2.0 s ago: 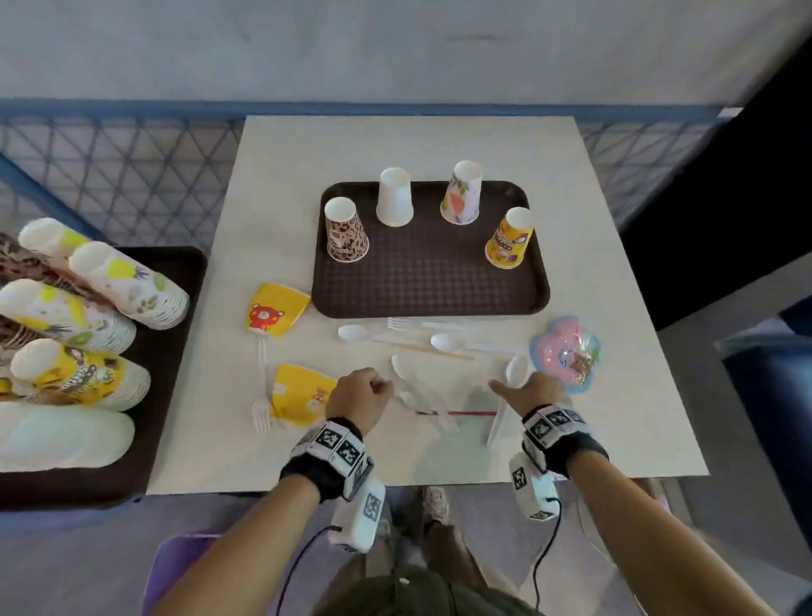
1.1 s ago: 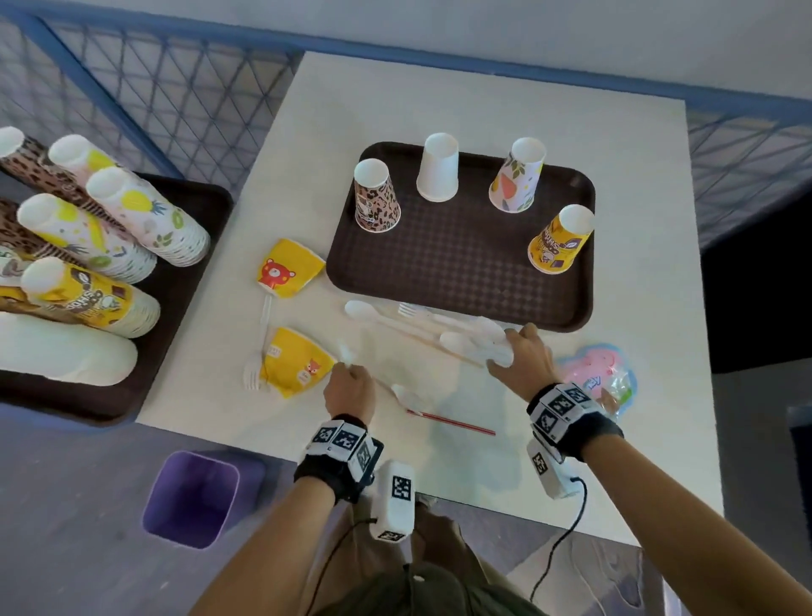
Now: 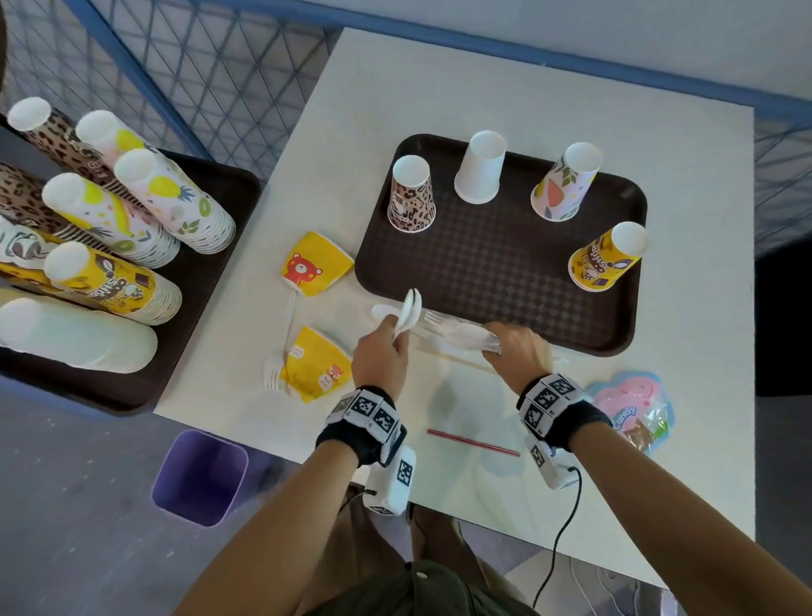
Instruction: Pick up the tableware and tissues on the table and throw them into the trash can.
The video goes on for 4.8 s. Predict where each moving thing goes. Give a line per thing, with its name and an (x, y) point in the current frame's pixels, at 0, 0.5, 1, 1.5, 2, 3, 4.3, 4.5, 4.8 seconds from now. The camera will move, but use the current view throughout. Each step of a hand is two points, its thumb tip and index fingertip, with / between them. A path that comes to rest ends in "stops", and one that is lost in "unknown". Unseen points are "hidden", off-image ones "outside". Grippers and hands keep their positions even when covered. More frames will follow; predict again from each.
bunch of white plastic spoons and forks: (464, 334) (475, 356) (463, 354) (471, 422) (453, 433) (472, 366) (369, 328) (379, 325) (394, 344)
white plastic spoons: (407, 314) (403, 338) (376, 320) (359, 419) (372, 461) (283, 356) (359, 285) hidden hidden
red straw: (473, 442) (473, 442) (473, 442) (454, 439) hidden hidden hidden hidden hidden
thin tan stick: (454, 359) (414, 418) (391, 437) (365, 459) hidden hidden hidden hidden hidden
left hand: (405, 328)/(399, 328) (400, 350)/(389, 346) (385, 344)/(373, 347) (338, 424)/(345, 405) (301, 479)/(328, 461) (259, 356)/(283, 333) (353, 301)/(362, 319) (376, 324)/(372, 337) (372, 373)/(380, 354)
right hand: (488, 348)/(483, 329) (484, 373)/(494, 360) (480, 369)/(490, 352) (472, 443)/(482, 428) (473, 442)/(475, 429) (465, 388)/(470, 399) (358, 295)/(348, 309) (343, 304)/(341, 317) (372, 320)/(357, 337)

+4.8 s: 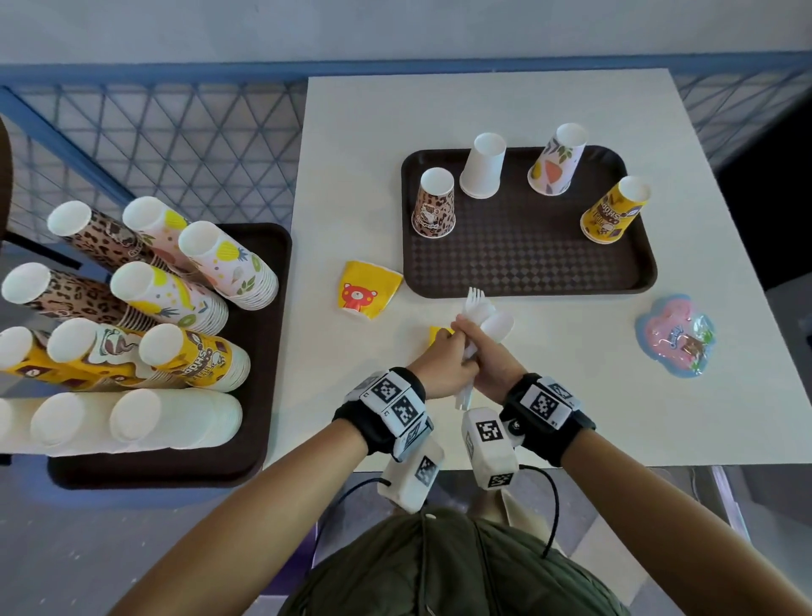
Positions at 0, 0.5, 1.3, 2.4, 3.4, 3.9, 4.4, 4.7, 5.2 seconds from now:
bunch of white plastic spoons and forks: (482, 330) (521, 328) (504, 355) (640, 312) (680, 335) (452, 368) (251, 542) (239, 551) (267, 523)
flattened yellow paper cup with small print: (439, 334) (465, 357) (453, 352) (629, 321) (673, 332) (443, 421) outside outside (242, 577)
flattened yellow paper cup with red bear: (368, 288) (368, 288) (363, 321) (562, 337) (604, 361) (417, 437) (245, 603) (253, 601) (302, 551)
pink and blue flower-shaped packet: (675, 335) (675, 335) (675, 335) (675, 335) (634, 388) (472, 453) outside hidden hidden
left hand: (473, 361)/(466, 346) (461, 336)/(458, 341) (365, 323)/(341, 321) (599, 337)/(579, 329) (659, 353)/(618, 330) (445, 456)/(420, 435) outside outside (240, 590)/(251, 593)
right hand: (454, 317)/(447, 334) (493, 327)/(497, 331) (470, 358)/(486, 373) (639, 319)/(648, 329) (684, 341)/(690, 349) (454, 414)/(447, 390) outside/(226, 593) outside/(216, 596) (254, 557)/(252, 558)

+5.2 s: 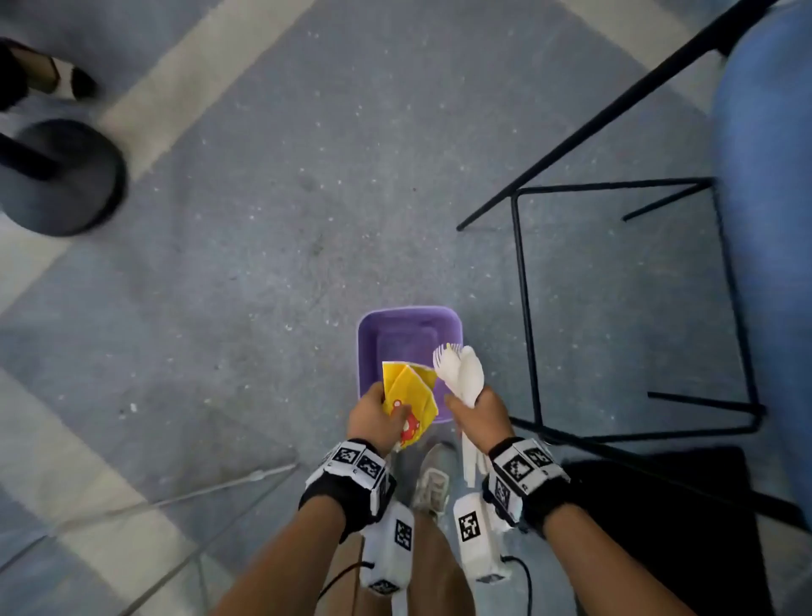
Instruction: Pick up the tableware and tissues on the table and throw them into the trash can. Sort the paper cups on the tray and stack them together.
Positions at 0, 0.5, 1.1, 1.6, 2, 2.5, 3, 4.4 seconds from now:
bunch of white plastic spoons and forks: (463, 381) (417, 358) stops
flattened yellow paper cup with small print: (420, 387) (390, 345) hidden hidden hidden hidden hidden hidden
flattened yellow paper cup with red bear: (406, 404) (400, 376) stops
left hand: (414, 400)/(398, 398) (399, 378)/(379, 369) (440, 418)/(416, 398) outside unknown
right hand: (447, 400)/(449, 401) (403, 376)/(436, 359) (415, 423)/(424, 397) outside unknown

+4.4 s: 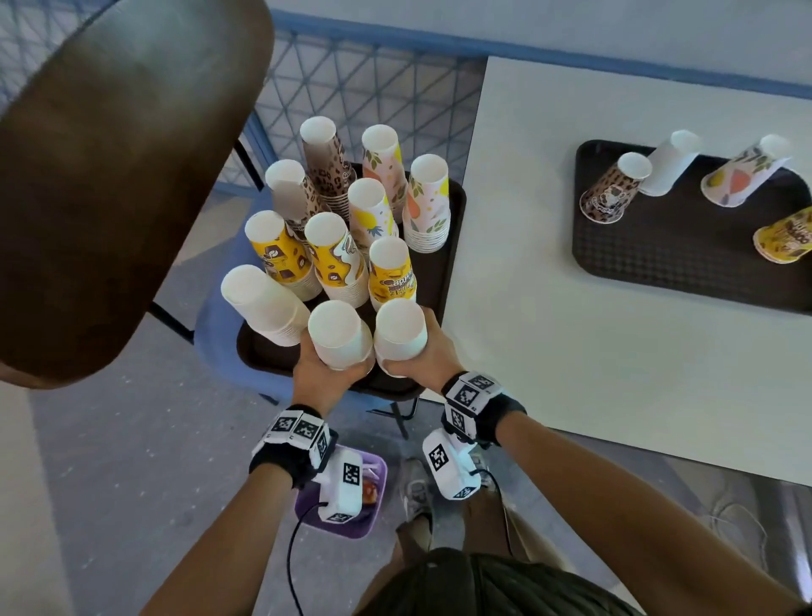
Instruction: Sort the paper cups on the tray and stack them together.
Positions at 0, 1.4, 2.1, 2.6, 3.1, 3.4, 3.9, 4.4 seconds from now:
stack of white paper cups: (401, 335) (784, 83) (680, 150) (681, 158) stops
stack of white paper cups: (340, 335) (720, 73) (716, 18) (737, 92) stops
stack of white paper cups: (265, 305) (265, 305) (265, 305) (265, 305) (265, 305) (265, 305) (264, 306) (350, 328)
stack of yellow coffee-print paper cups: (391, 271) (391, 271) (391, 271) (391, 271) (391, 271) (391, 271) (391, 274) (409, 272)
left hand: (370, 361)/(322, 321) (761, 106)/(714, 62) (776, 42)/(711, 20) (770, 108)/(701, 67) (594, 185)/(583, 174) (361, 295)/(337, 285) (283, 300)/(223, 294) (381, 338)/(327, 302)
right hand: (379, 362)/(406, 311) (779, 91)/(778, 74) (683, 148)/(707, 125) (697, 169)/(739, 146) (601, 228)/(602, 212) (463, 298)/(458, 249) (377, 301)/(395, 253) (391, 300)/(415, 251)

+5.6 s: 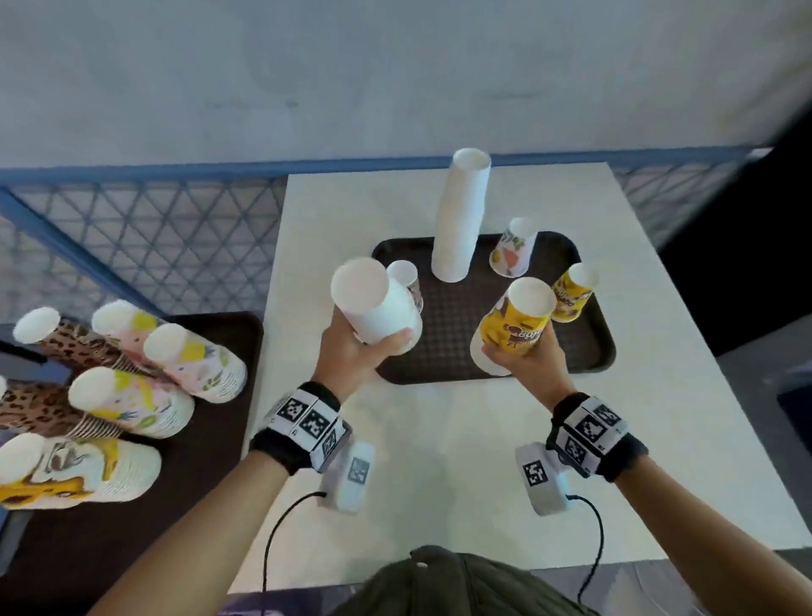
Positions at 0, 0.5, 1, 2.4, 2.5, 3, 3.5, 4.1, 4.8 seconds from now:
stack of white paper cups: (376, 305) (484, 74) (484, 132) stops
stack of yellow coffee-print paper cups: (514, 325) (646, 256) (623, 244) (572, 294) stops
stack of yellow coffee-print paper cups: (76, 470) (76, 470) (76, 470) (76, 470) (76, 470) (72, 462) (146, 461) (179, 451) (246, 396)
stack of yellow coffee-print paper cups: outside outside outside outside outside outside (28, 515) (79, 522) (146, 462)
left hand: (410, 335)/(375, 294) (517, 109)/(462, 79) (487, 218)/(448, 178) (236, 541)/(246, 517) (173, 541)/(174, 525) (8, 476)/outside (45, 509)/(21, 481) (127, 518)/(88, 510) (190, 475)/(144, 445)
right hand: (482, 348)/(512, 315) (613, 272)/(639, 252) (597, 255)/(620, 241) (306, 420)/(307, 405) (240, 452)/(241, 428) (46, 500)/(62, 420) (124, 492)/(131, 425) (151, 499)/(182, 432) (208, 446)/(238, 396)

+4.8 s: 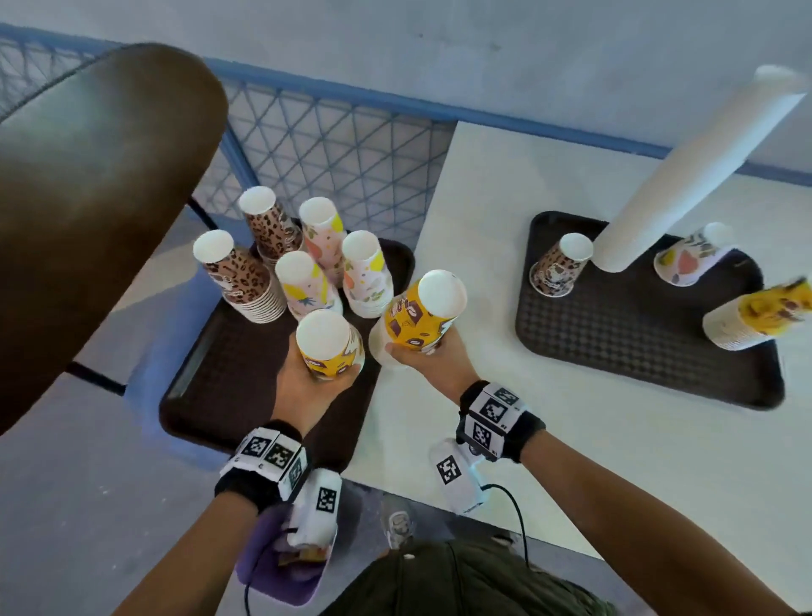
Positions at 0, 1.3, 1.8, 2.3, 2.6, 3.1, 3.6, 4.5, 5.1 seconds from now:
stack of yellow coffee-print paper cups: (417, 318) outside outside outside stops
stack of yellow coffee-print paper cups: (329, 345) outside outside stops
stack of fruit-print paper cups: (307, 285) (307, 285) (307, 285) (307, 285) (307, 285) (315, 288) (310, 308) (283, 375) (324, 360)
stack of fruit-print paper cups: (367, 273) (367, 273) (367, 273) (367, 273) (367, 273) (367, 273) (358, 291) (339, 332) (563, 315)
left hand: (356, 370)/(321, 332) (810, 328)/(783, 269) (550, 449)/(519, 412) (500, 483)/(498, 412) (448, 441)/(453, 413) (322, 298)/(276, 266) (318, 300)/(288, 273) (308, 384)/(268, 367) (362, 383)/(334, 353)
right hand: (386, 350)/(406, 316) outside outside (745, 362)/(789, 361) (552, 359)/(558, 347) (376, 291)/(404, 242) (335, 301)/(358, 267) (316, 359)/(341, 315) (533, 340)/(555, 309)

